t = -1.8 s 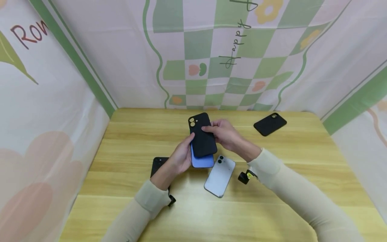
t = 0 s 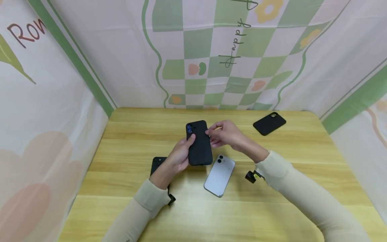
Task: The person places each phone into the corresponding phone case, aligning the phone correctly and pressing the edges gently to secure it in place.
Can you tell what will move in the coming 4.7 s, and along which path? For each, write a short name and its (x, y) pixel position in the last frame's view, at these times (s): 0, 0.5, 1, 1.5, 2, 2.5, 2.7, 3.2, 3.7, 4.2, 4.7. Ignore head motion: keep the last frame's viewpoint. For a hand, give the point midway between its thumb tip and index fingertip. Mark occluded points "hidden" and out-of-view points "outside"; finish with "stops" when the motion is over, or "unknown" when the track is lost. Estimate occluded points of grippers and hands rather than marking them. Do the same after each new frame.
black phone case: (199, 143) (200, 146) (205, 151) (206, 152) (203, 149) (202, 148) (202, 149) (203, 150) (205, 152) (202, 150) (199, 143)
left hand: (205, 134) (207, 136) (213, 140) (214, 141) (211, 140) (210, 139) (210, 139) (211, 140) (210, 143) (206, 141) (203, 137)
right hand: (215, 133) (213, 124) (206, 129) (208, 129) (214, 132) (214, 131) (214, 131) (216, 132) (216, 133) (214, 133) (213, 137)

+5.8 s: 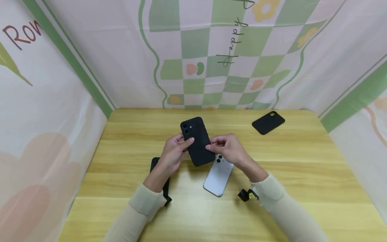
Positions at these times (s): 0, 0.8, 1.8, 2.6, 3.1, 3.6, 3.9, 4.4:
left hand: (201, 136) (200, 139) (192, 131) (196, 136) (199, 139) (194, 133) stops
right hand: (215, 147) (214, 150) (217, 142) (221, 143) (225, 143) (223, 144) (220, 145) (218, 148)

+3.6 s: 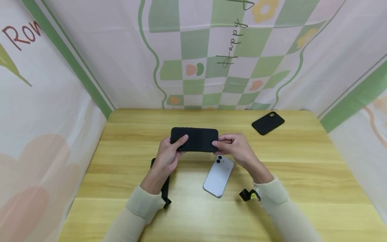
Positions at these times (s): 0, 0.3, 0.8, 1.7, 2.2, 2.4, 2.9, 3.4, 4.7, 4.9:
black phone case: (194, 140) (194, 139) (193, 138) (194, 138) (192, 134) (191, 134) (190, 140) (191, 153) (188, 163) (187, 165)
left hand: (194, 134) (192, 134) (192, 133) (193, 132) (194, 132) (193, 132) (192, 137) (196, 148) (194, 154) (194, 155)
right hand: (222, 145) (220, 146) (218, 149) (221, 149) (216, 147) (213, 148) (211, 148) (206, 154) (206, 165) (206, 166)

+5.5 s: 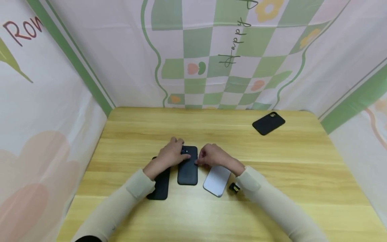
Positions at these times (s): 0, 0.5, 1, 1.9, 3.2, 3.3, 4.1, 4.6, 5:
white phone: (218, 178) (218, 178) (218, 178) (223, 173) (223, 174) (223, 175) (217, 173) (211, 157) (206, 154)
black phone case: (268, 123) (268, 123) (266, 124) (269, 123) (264, 121) (264, 121) (262, 122) (256, 120) (244, 123)
left hand: (195, 150) (207, 153) (224, 167) (229, 179) (227, 179) (228, 179) (228, 170) (221, 152) (216, 146)
right hand: (207, 163) (233, 132) (272, 120) (279, 120) (275, 122) (274, 121) (270, 123) (262, 117) (250, 118)

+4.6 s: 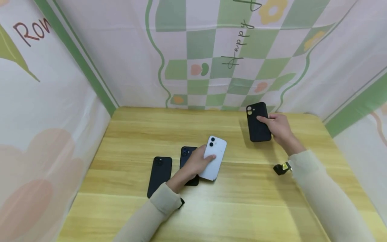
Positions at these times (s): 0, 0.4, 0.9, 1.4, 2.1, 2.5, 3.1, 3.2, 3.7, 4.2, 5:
white phone: (213, 158) (208, 155) (209, 153) (208, 162) (213, 170) (212, 173) (212, 175) (211, 175) hidden hidden hidden
black phone case: (259, 122) (246, 124) (227, 135) (216, 141) (212, 145) (211, 148) (211, 151) (211, 151) (212, 154) stops
left hand: (223, 153) (218, 147) (218, 144) (215, 138) (216, 139) (215, 141) (216, 142) (216, 143) (219, 145) stops
right hand: (264, 119) (253, 119) (234, 129) (223, 135) (219, 140) (219, 144) (224, 129) (222, 129) (222, 132) (223, 133) (223, 136)

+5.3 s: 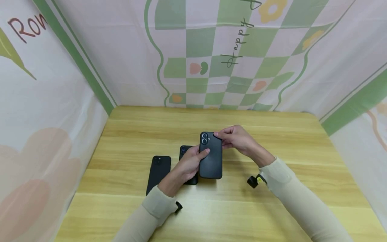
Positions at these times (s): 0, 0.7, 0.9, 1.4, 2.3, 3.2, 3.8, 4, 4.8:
black phone case: (211, 155) (211, 155) (211, 155) (213, 156) (205, 142) (204, 139) (205, 142) (206, 145) (211, 149)
left hand: (219, 147) (220, 147) (220, 147) (220, 150) (211, 137) (209, 134) (210, 137) (210, 139) (207, 136)
right hand: (222, 136) (222, 136) (223, 136) (224, 136) (222, 142) (224, 147) (226, 149) (227, 151) (233, 146)

